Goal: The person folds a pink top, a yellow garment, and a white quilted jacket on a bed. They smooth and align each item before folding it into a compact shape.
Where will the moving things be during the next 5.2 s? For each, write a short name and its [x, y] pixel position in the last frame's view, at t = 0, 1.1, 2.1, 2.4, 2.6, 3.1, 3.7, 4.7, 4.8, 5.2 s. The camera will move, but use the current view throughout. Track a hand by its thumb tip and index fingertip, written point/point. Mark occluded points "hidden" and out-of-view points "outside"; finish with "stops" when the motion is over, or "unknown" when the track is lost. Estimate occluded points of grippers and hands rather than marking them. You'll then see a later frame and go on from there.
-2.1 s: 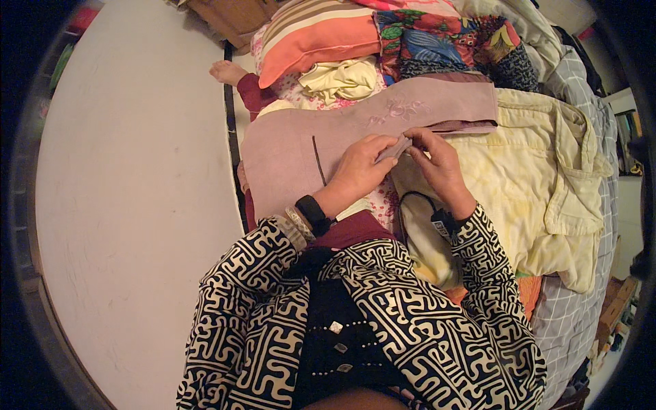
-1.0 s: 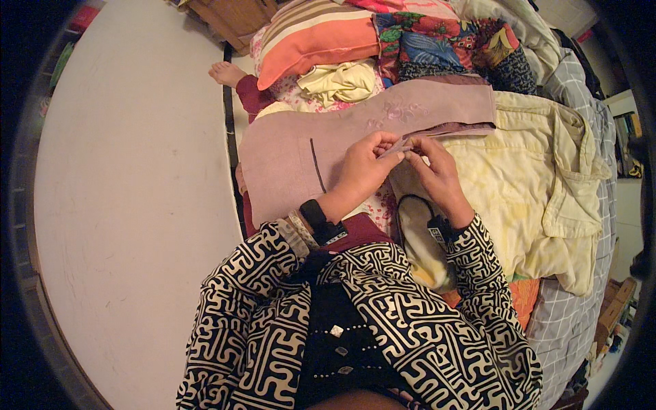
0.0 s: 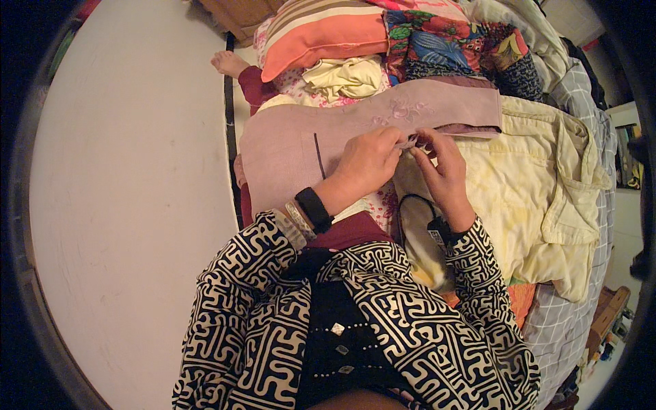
pink embroidered vest: [343, 131] [340, 145] [327, 150] [324, 152] [336, 133] [332, 147] stops
left hand: [397, 150]/[399, 140] [284, 222]/[279, 203] [254, 193]/[259, 188] [223, 148]/[217, 135] [221, 157]/[220, 140] [275, 209]/[275, 201] [275, 200]/[281, 200] [289, 220]/[291, 207] [288, 221]/[289, 208] [282, 222]/[275, 197]
right hand: [415, 152]/[418, 132] [433, 131]/[427, 121] [435, 124]/[430, 116] [433, 118]/[428, 111] [437, 123]/[433, 117] [433, 132]/[428, 130] [428, 136]/[424, 131] [428, 141]/[425, 139] stops

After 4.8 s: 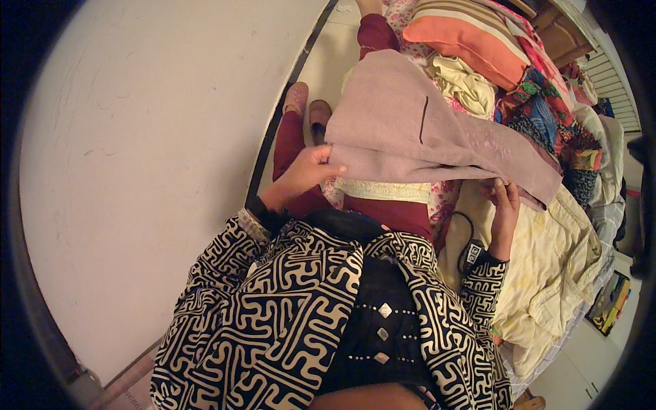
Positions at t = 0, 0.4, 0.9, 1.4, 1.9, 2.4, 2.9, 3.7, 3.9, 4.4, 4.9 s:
pink embroidered vest: [430, 133] [431, 132] [433, 133] [433, 132] [432, 132] [432, 132] [432, 131] [461, 113] [450, 139] [469, 137] [467, 148]
left hand: [345, 170]/[350, 159] [340, 168]/[344, 141] [335, 168]/[329, 122] [331, 177]/[343, 170] [337, 171]/[346, 158] [332, 170]/[340, 162] [334, 156]/[334, 148] [305, 76]/[292, 53] [305, 87]/[297, 69] [296, 88]/[287, 67] [287, 75]/[297, 51]
right hand: [500, 181]/[495, 178] [500, 180]/[497, 177] [497, 182]/[495, 175] [499, 181]/[496, 176] [499, 180]/[496, 174] [498, 181]/[494, 176] [496, 181]/[493, 178] [605, 202]/[607, 184] [597, 198]/[599, 182] [600, 221]/[604, 205] [604, 226]/[611, 212]

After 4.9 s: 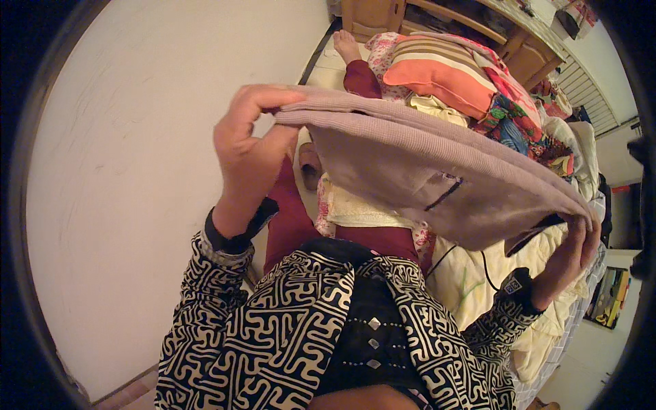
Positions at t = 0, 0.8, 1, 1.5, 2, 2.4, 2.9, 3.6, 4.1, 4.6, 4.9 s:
pink embroidered vest: [436, 169] [437, 144] [475, 82] [416, 179] [416, 181] [415, 179] [448, 174] [417, 198] [412, 195] [417, 189] [420, 184]
left hand: [289, 116]/[298, 96] [328, 41]/[327, 26] [313, 23]/[314, 2] [312, 200]/[318, 193] [326, 189]/[333, 181] [332, 169]/[338, 173] [321, 147]/[326, 138] [311, 176]/[315, 166] [313, 159]/[319, 144] [298, 151]/[307, 135] [286, 156]/[296, 143]
right hand: [580, 216]/[584, 202] [554, 158]/[551, 146] [587, 171]/[587, 158] [456, 230]/[456, 223] [468, 230]/[466, 227] [497, 202]/[482, 203] [560, 203]/[558, 191] [517, 237]/[503, 241] [505, 219]/[503, 222] [527, 199]/[522, 198] [534, 220]/[528, 218]

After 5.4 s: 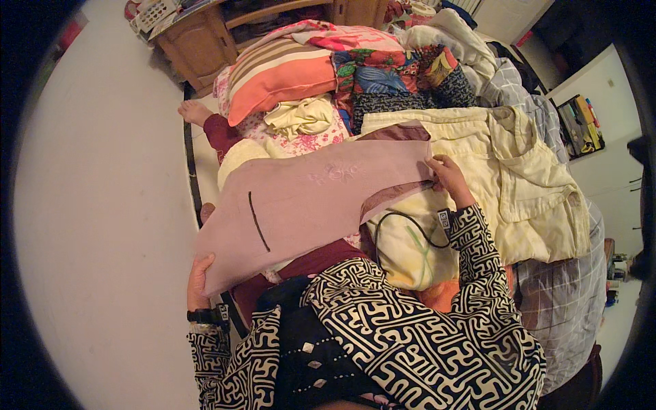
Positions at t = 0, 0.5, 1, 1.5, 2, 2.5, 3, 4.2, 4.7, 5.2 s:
pink embroidered vest: [304, 207] [303, 202] [315, 199] [317, 203] [316, 202] [323, 198] [305, 210] [263, 230] [289, 220] [288, 223]
left hand: [210, 255]/[214, 242] [208, 227]/[218, 220] [223, 245]/[218, 227] [223, 266]/[223, 249] [228, 267]/[226, 245] [226, 273]/[228, 249] [231, 253]/[237, 240] [216, 254]/[225, 204] [287, 233]/[290, 210] [289, 260]/[290, 232]
right hand: [430, 158]/[429, 165] [421, 142]/[418, 143] [437, 163]/[438, 159] [451, 158]/[449, 147] [425, 130]/[418, 122] [466, 127]/[459, 121] [381, 163]/[378, 154] [273, 257]/[256, 236] [290, 254]/[279, 244] [351, 231]/[330, 214]

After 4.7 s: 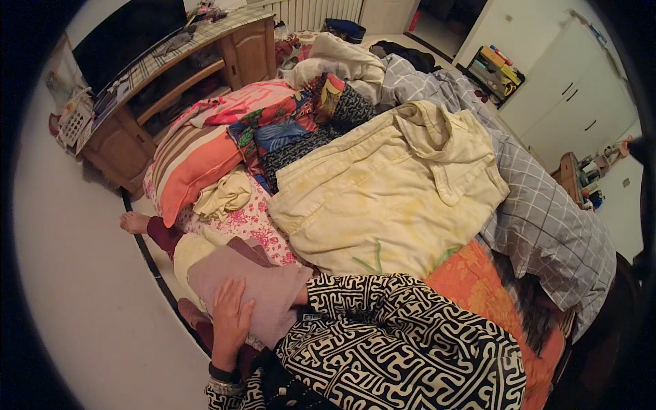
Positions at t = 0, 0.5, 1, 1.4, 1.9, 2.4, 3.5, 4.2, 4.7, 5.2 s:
pink embroidered vest: [251, 289] [252, 291] [244, 287] [250, 286] [224, 219] [241, 214] [241, 214] hidden hidden hidden
cream striped towel: [192, 253] [192, 253] [192, 253] [192, 253] [192, 253] [192, 253] [234, 276] [248, 209] stops
pale yellow blanket with green print: [387, 195] [387, 195] [387, 195] [387, 195] [387, 195] [387, 195] [387, 195] [401, 192] [406, 186] [389, 203]
left hand: [249, 303]/[244, 283] [262, 324]/[252, 300] [231, 316]/[230, 305] [235, 303]/[228, 285] [192, 240]/[191, 215] [195, 291]/[188, 281] [202, 279]/[210, 270] [269, 255]/[265, 244] [294, 247]/[301, 257] [264, 215]/[291, 213]
right hand: [262, 318]/[251, 313] [292, 285]/[272, 276] [274, 327]/[249, 302] [279, 318]/[257, 295] [306, 245]/[294, 227] [360, 243]/[350, 233] [410, 267]/[397, 273] [382, 248]/[365, 256] [395, 233]/[396, 239] [370, 269]/[357, 264]

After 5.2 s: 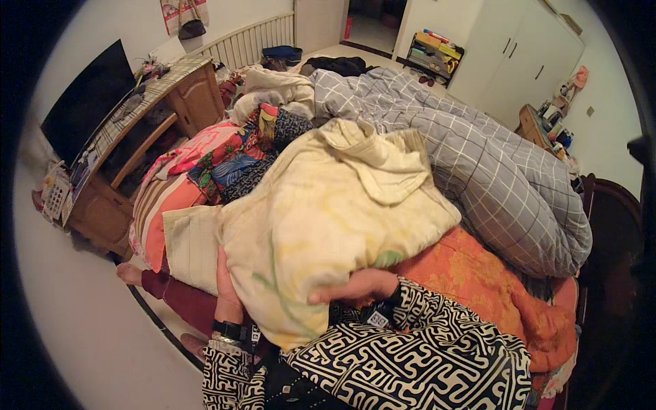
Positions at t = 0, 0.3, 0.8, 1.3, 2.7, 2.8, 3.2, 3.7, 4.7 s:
pale yellow blanket with green print: [328, 215] [323, 225] [278, 240] [281, 250] [285, 245] [284, 244] [282, 241] [273, 249] [251, 264]
left hand: [229, 250]/[254, 242] [233, 245]/[242, 241] [165, 291]/[178, 279] [213, 330]/[205, 320] [215, 339]/[213, 329] [215, 337]/[214, 328] [217, 333]/[216, 327] [208, 328]/[201, 317] [221, 340]/[216, 330]
right hand: [315, 281]/[310, 277] [310, 284]/[296, 279] [292, 356]/[278, 349] [361, 224]/[359, 240] [422, 235]/[424, 234] [422, 231]/[424, 228] [415, 224]/[418, 225] [413, 184]/[411, 176] [276, 263]/[262, 239]

